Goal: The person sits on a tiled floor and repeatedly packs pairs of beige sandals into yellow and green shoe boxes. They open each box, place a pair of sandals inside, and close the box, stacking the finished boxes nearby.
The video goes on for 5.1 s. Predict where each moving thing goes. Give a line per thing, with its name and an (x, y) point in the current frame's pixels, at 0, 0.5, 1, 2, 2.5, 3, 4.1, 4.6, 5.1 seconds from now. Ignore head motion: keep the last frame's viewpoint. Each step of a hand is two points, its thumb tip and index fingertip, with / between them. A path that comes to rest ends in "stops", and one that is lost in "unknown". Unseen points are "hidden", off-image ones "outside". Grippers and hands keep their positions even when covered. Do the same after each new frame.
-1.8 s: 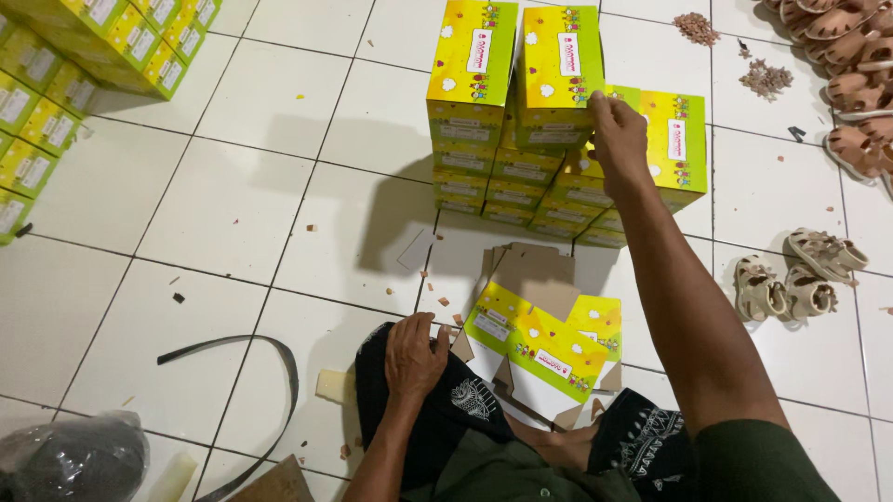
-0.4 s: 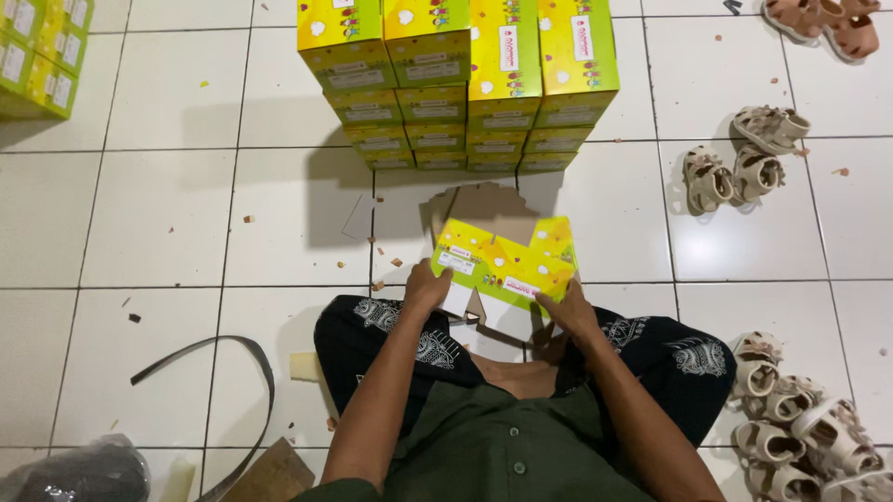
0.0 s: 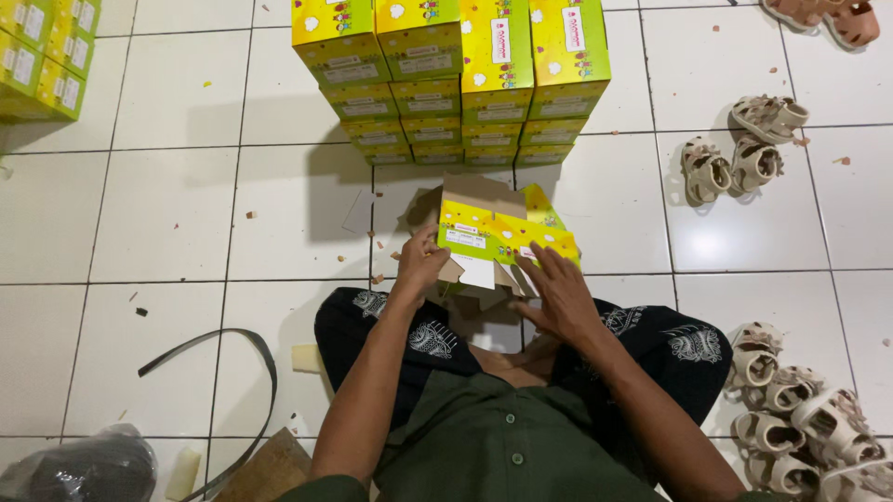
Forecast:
yellow and green shoe box: (500, 240) (516, 245) (534, 249) (508, 242) (509, 241) (516, 243) stops
left hand: (448, 250)/(440, 226) (512, 316)/(508, 271) (533, 295)/(525, 270) (474, 246)/(458, 227) (483, 232)/(466, 197) (492, 243)/(469, 193) (510, 238)/(475, 189) (511, 236)/(470, 206) (509, 239)/(473, 205)
right hand: (524, 298)/(530, 257) (552, 274)/(535, 259) (540, 277)/(530, 283) (514, 224)/(505, 206) (516, 242)/(490, 213) (533, 223)/(515, 194) (548, 265)/(564, 203) (538, 233)/(557, 218) (537, 235)/(555, 219)

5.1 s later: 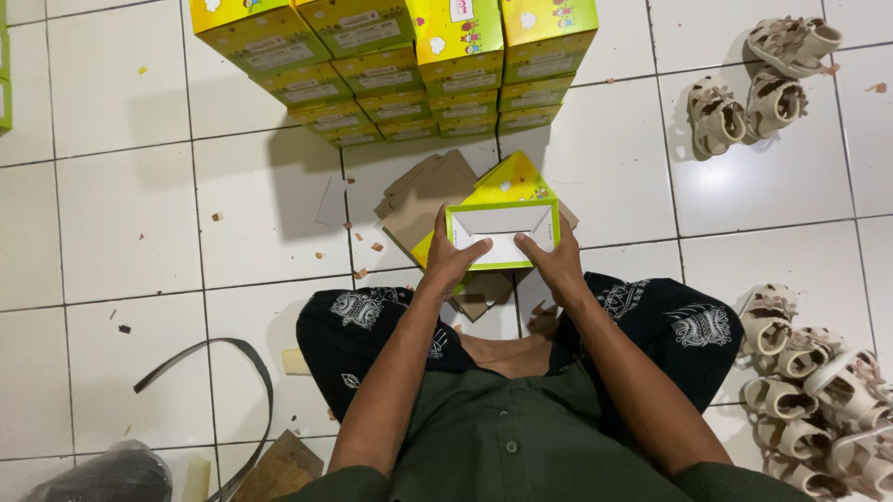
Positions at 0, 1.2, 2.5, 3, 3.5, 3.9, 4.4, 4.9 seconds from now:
yellow and green shoe box: (502, 236) (477, 267) (425, 231) (425, 231) (425, 231) (437, 228) (470, 222) (470, 222)
beige sandal: (714, 116) (714, 116) (714, 116) (714, 116) (714, 116) (644, 112) (567, 216) (462, 292)
beige sandal: (793, 45) (793, 45) (793, 45) (739, 0) (734, 74) (712, 96) (647, 216) (526, 318)
left hand: (488, 245)/(447, 204) (464, 291)/(469, 264) unknown
right hand: (519, 238)/(539, 214) (551, 270)/(496, 268) (802, 38)/(855, 12) (771, 8)/(781, 3) (717, 79)/(761, 67) (706, 97)/(720, 94) (649, 239)/(642, 235) (564, 326)/(550, 316)

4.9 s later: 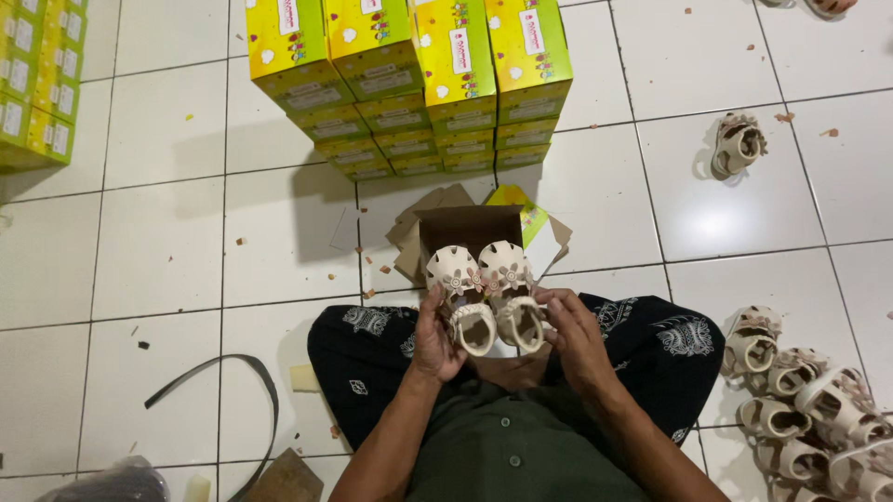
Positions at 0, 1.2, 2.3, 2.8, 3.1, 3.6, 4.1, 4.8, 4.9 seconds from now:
yellow and green shoe box: (470, 237) (470, 237) (470, 237) (474, 240) (468, 237) (471, 238) (461, 245) (466, 283) (463, 281)
beige sandal: (460, 298) (445, 298) (480, 316) (457, 240) (448, 248) (437, 253) (426, 267) stops
beige sandal: (512, 294) (451, 232) (453, 300) stops
left hand: (435, 288)/(467, 284) (451, 310)/(445, 269) (478, 336)/(466, 276) (445, 269)/(414, 263) (444, 266)/(413, 259) (442, 267)/(414, 262) (441, 270)/(409, 273) (455, 259)/(462, 247) (445, 260)/(449, 243)
right hand: (547, 306)/(536, 301) (458, 249)/(457, 224) (500, 328)/(498, 302) (480, 259)/(488, 229) (470, 262)/(475, 232) (461, 266)/(457, 246) (476, 220)/(475, 211) (520, 261)/(536, 244) (500, 259)/(517, 239)

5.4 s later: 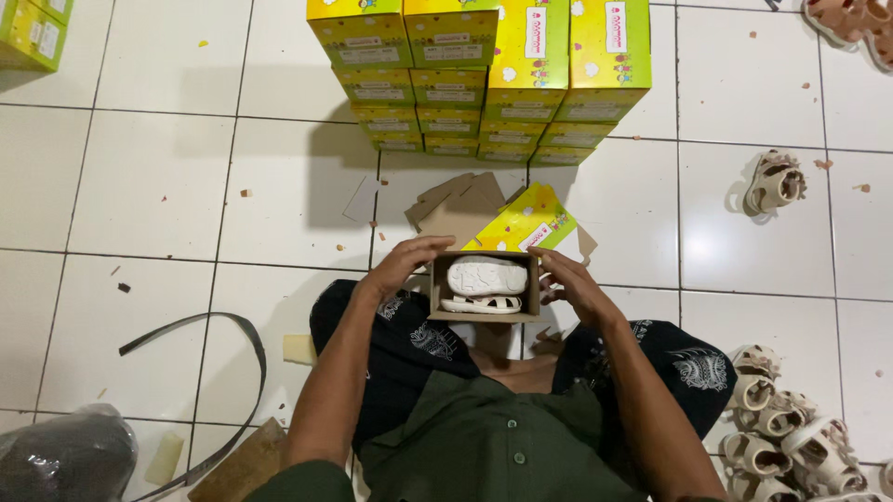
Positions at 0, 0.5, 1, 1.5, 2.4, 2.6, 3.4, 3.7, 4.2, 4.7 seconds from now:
yellow and green shoe box: (484, 286) (478, 291) (478, 296) (479, 297) (483, 295) (484, 291) (555, 258) (598, 23) outside (549, 28)
left hand: (446, 262)/(456, 242) (438, 283)/(456, 258) (442, 269)/(445, 264) (437, 271)/(446, 268) (467, 273)/(471, 270) (467, 267)/(466, 264) (394, 282)/(378, 263) (382, 289)/(368, 277) (379, 280)/(366, 270) (429, 293)/(415, 270)
right hand: (535, 266)/(529, 252) (513, 272)/(511, 250) (512, 267)/(514, 258) (500, 278)/(504, 266) (505, 272)/(503, 268) (503, 269)/(502, 266) (603, 268)/(584, 250) (653, 80)/(626, 75) (585, 6)/(567, 16) (552, 291)/(561, 293)

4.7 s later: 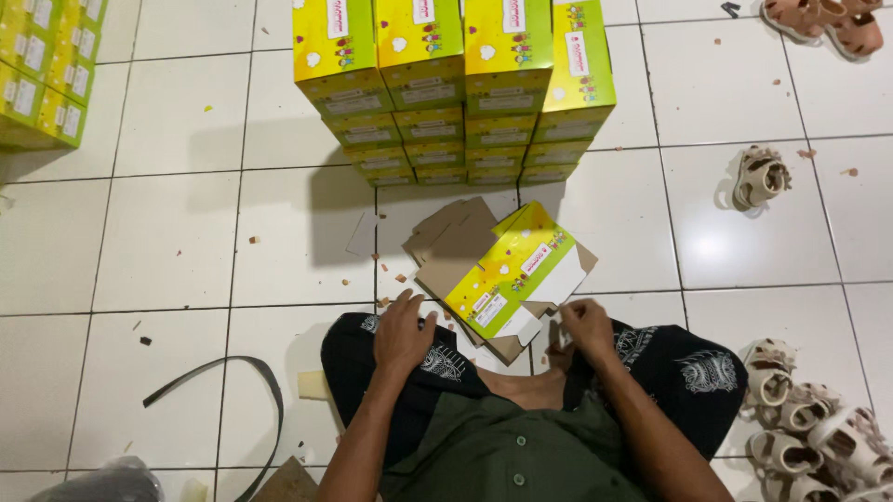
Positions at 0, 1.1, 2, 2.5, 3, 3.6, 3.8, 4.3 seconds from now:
yellow and green shoe box: (509, 275) (506, 312) (507, 281) (508, 276) (518, 271) stops
left hand: (435, 316)/(420, 295) (525, 283)/(470, 210) (464, 280)/(452, 270) (463, 271)/(456, 248) (497, 274)/(472, 230) (508, 273)/(469, 226) (510, 271)/(473, 229) (507, 263)/(470, 228)
right hand: (556, 302)/(565, 304) (530, 344)/(528, 335) (507, 274)/(486, 249) (533, 272)/(492, 259) (537, 275)/(502, 256) (538, 274)/(564, 235) (528, 268)/(566, 235) (552, 294)/(566, 245)

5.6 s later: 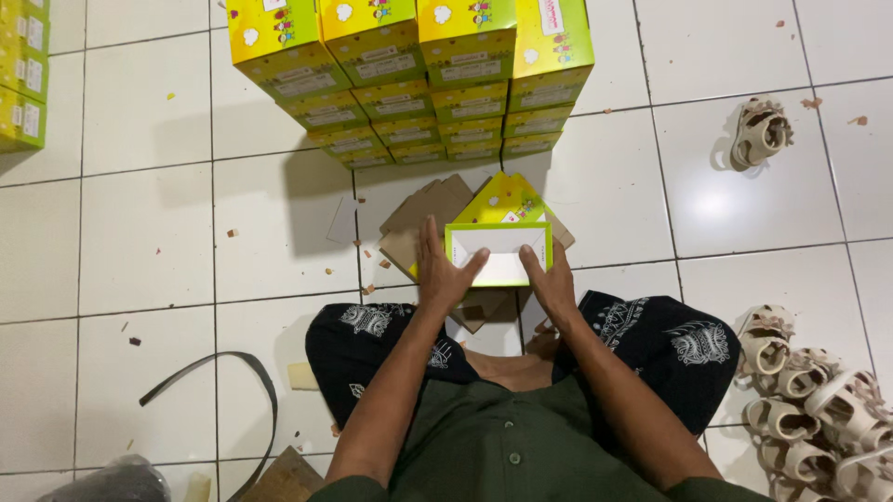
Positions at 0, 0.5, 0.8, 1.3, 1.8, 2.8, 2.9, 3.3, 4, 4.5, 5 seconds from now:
yellow and green shoe box: (498, 254) (497, 253) (479, 297) (488, 315) (448, 247) (514, 251) (517, 254) (519, 258) (493, 248) stops
left hand: (493, 262)/(440, 212) (472, 280)/(458, 236) (455, 325)/(460, 295) (463, 337)/(472, 309) (391, 289)/(395, 281) (450, 271)/(450, 271) (451, 273)/(453, 271) (485, 313)/(459, 291) (451, 295)/(437, 264) (470, 335)/(465, 320) (495, 334)/(489, 317)
right hand: (523, 250)/(542, 239) (571, 272)/(535, 268) (557, 299)/(499, 289) (488, 369)/(482, 344) (521, 273)/(519, 262) (572, 256)/(554, 272) (574, 257)/(555, 274) (577, 265)/(563, 278) (549, 263)/(550, 253) (571, 386)/(577, 370) (748, 461)/(765, 454)

